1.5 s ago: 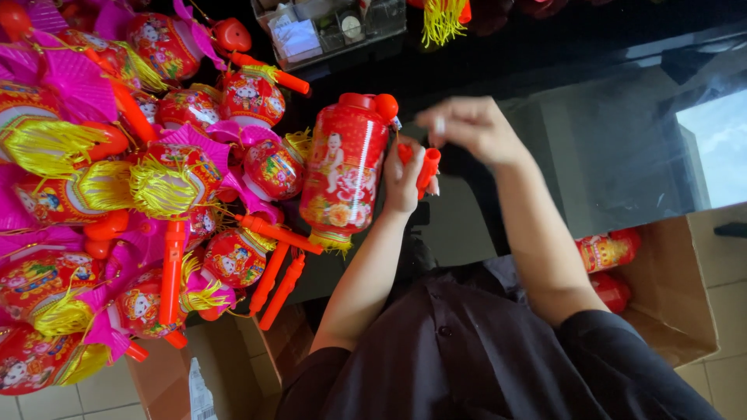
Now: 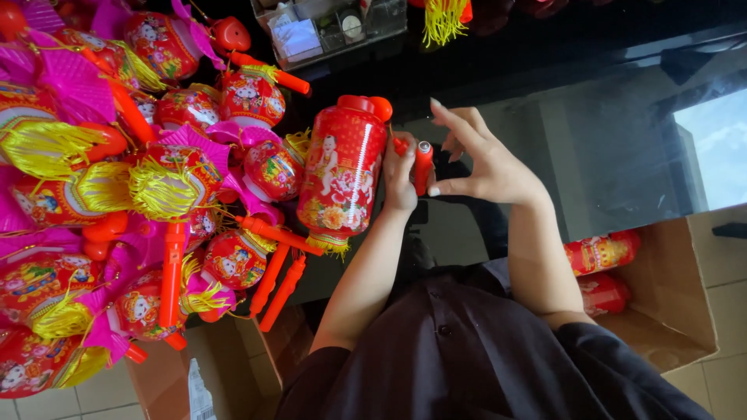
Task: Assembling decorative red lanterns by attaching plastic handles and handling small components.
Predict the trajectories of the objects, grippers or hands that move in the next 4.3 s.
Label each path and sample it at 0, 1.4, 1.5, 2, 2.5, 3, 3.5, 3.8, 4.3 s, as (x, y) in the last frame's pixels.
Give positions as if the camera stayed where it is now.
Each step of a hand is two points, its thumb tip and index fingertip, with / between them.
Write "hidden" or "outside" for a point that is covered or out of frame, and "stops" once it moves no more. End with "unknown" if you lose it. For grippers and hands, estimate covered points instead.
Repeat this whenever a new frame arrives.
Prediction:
red plastic handle tube: (423, 168) (446, 154) stops
left hand: (411, 144)/(414, 147) (418, 130)/(414, 115) (421, 129)/(418, 114) (428, 131)/(419, 115) (429, 133)/(426, 115) (430, 137)/(431, 115) (428, 139)/(432, 119) (428, 138)/(430, 119) (437, 139)/(432, 121)
right hand: (428, 188)/(429, 116) (439, 159)/(447, 147) (439, 158)/(447, 146) (433, 159)/(443, 147) (449, 150)/(445, 153) (443, 156)/(443, 151) (437, 160)/(449, 149) (444, 154)/(445, 147) (436, 158)/(443, 146)

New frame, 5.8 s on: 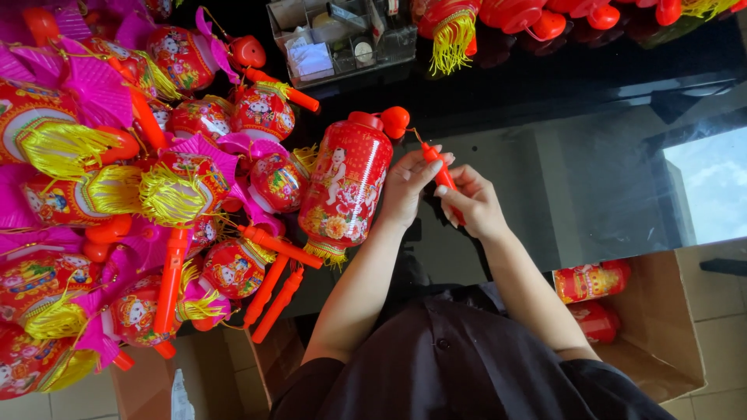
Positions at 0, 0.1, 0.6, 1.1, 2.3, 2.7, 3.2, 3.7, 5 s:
red cylindrical lantern with yellow tassel: (345, 183) (345, 183) (345, 183) (345, 183) (345, 183) (345, 183) (345, 183) (345, 183) (381, 188)
red plastic handle tube: (448, 191) (448, 191) (449, 186) (448, 186) (450, 189) (444, 195) (452, 189) (451, 188) (458, 176)
left hand: (441, 164)/(438, 145) (441, 166)/(438, 146) (443, 166)/(440, 145) (442, 167)/(442, 146) (437, 164)/(453, 147) (434, 161)/(440, 143) (440, 166)/(445, 144) (438, 162)/(449, 144) (390, 229)/(329, 172)
right hand: (440, 188)/(441, 182) (443, 183)/(438, 185) (443, 183)/(442, 178) (439, 187)/(447, 177) (462, 173)/(441, 203) (448, 174)/(431, 187) (459, 168)/(440, 195) (458, 169)/(440, 192) (469, 163)/(445, 173)

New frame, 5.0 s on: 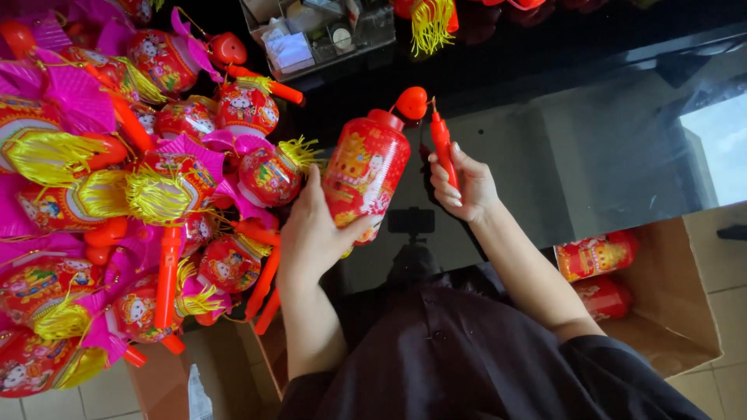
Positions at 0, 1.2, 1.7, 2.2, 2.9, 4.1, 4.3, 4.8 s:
red cylindrical lantern with yellow tassel: (364, 175) (379, 155) (378, 159) (384, 162) (389, 192) (394, 212) (395, 205) (382, 161)
red plastic handle tube: (445, 157) (444, 160) (446, 175) (446, 166) (454, 188) (453, 186) (450, 187) (444, 173)
left hand: (374, 215)/(311, 163) (354, 186)/(370, 173) (346, 178)/(373, 176) (366, 190)/(384, 179) (404, 227)/(364, 148) (382, 237)/(366, 242) (378, 227)/(370, 220) (361, 168)/(360, 147)
right hand: (454, 143)/(431, 156) (448, 148)/(429, 155) (446, 153)/(428, 163) (452, 142)/(425, 147) (434, 210)/(435, 164) (454, 232)/(453, 229) (450, 229)/(445, 217) (446, 148)/(428, 136)

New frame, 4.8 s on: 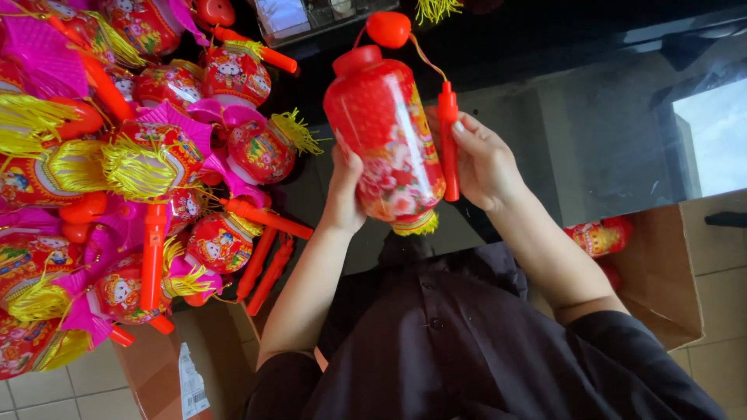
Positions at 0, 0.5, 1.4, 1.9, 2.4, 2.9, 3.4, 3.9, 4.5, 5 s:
red cylindrical lantern with yellow tassel: (384, 138) (385, 136) (375, 130) (341, 126) stops
red plastic handle tube: (449, 153) (434, 144) (448, 143) (456, 135) (460, 152) (457, 147) (461, 144) (463, 150) (459, 148) (467, 148)
left hand: (362, 145)/(360, 123) (334, 114)/(379, 115) (404, 148)/(343, 113) (476, 213)/(454, 158) (432, 117)/(442, 106) (421, 110)/(429, 104) stops
right hand: (453, 125)/(434, 113) (444, 124)/(425, 123) (442, 131)/(440, 108) (453, 128)/(451, 119) (456, 159)/(458, 128) (465, 165)/(475, 164) (476, 161)/(483, 161) (468, 169)/(482, 161) (469, 172)/(483, 155) (477, 166)/(483, 166)

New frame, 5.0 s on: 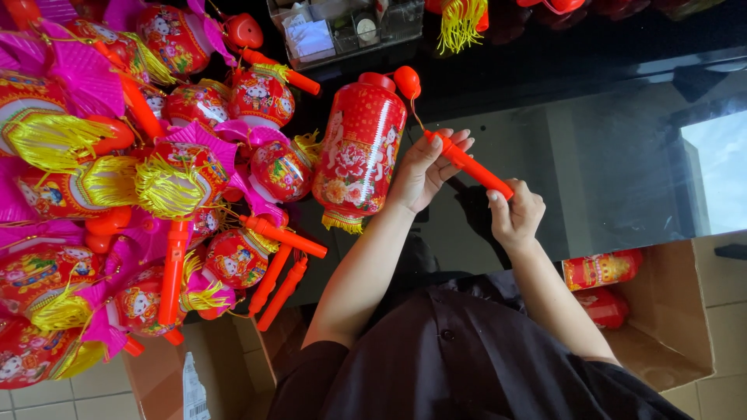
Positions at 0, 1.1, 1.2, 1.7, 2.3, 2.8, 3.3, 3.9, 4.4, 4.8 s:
red plastic handle tube: (483, 175) (474, 177) (476, 174) (475, 175) (452, 186) (439, 201) (453, 144) (480, 170) (452, 163) (469, 133)
blue and white battery: hidden hidden hidden hidden (431, 148) (434, 152) (426, 164) (429, 163) (436, 162) (449, 130)
blue and white battery: hidden hidden hidden hidden hidden (427, 165) (434, 163) (439, 166) (444, 167) (457, 133)
left hand: (438, 139)/(451, 130) (435, 137)/(448, 130) (436, 138)/(449, 130) (433, 134)/(448, 130) (415, 125)/(433, 129) (411, 126)/(432, 125) (418, 126)/(439, 129) (420, 126)/(439, 128) (415, 129)/(434, 138) (403, 127)/(420, 136)
right hand: (493, 192)/(497, 192) (481, 197)/(490, 192) (486, 193)/(493, 191) (478, 190)/(492, 182) (462, 207)/(463, 200) (445, 224)/(441, 215) (464, 126)/(470, 110) (456, 156)/(469, 139) (432, 177)/(444, 145) (447, 143)/(456, 114)

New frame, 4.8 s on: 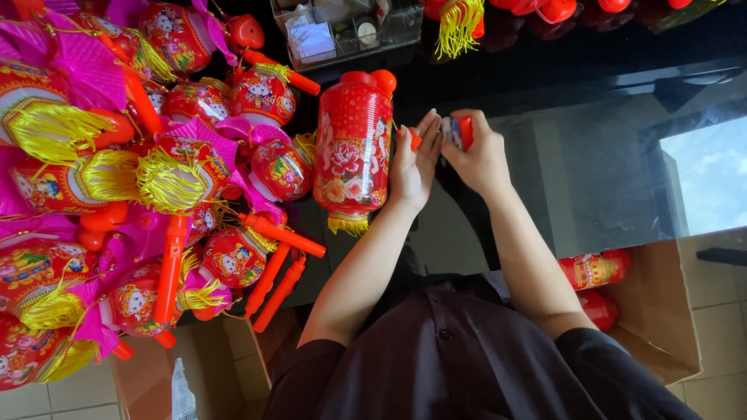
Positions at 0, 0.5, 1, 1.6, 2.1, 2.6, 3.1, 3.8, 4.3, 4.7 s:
red plastic handle tube: (467, 133) (457, 115) (478, 115) (462, 165) (438, 170) (443, 175) (453, 170) stops
blue and white battery: (447, 129) (444, 110) stops
blue and white battery: (455, 133) (451, 111) (455, 106) stops
left hand: (402, 127)/(419, 135) (400, 125)/(416, 136) (403, 130)/(416, 136) (407, 127)/(423, 127) (407, 127)/(423, 125) (411, 129)/(429, 129) (423, 133)/(434, 126) stops
right hand: (445, 143)/(454, 114) (442, 125)/(455, 93) (464, 111)/(473, 89) (466, 184)/(477, 167) (447, 192)/(443, 184) (447, 193)/(450, 182) (463, 193)/(464, 172) (453, 191)/(466, 188) (452, 184)/(467, 173) (447, 182)/(467, 168)

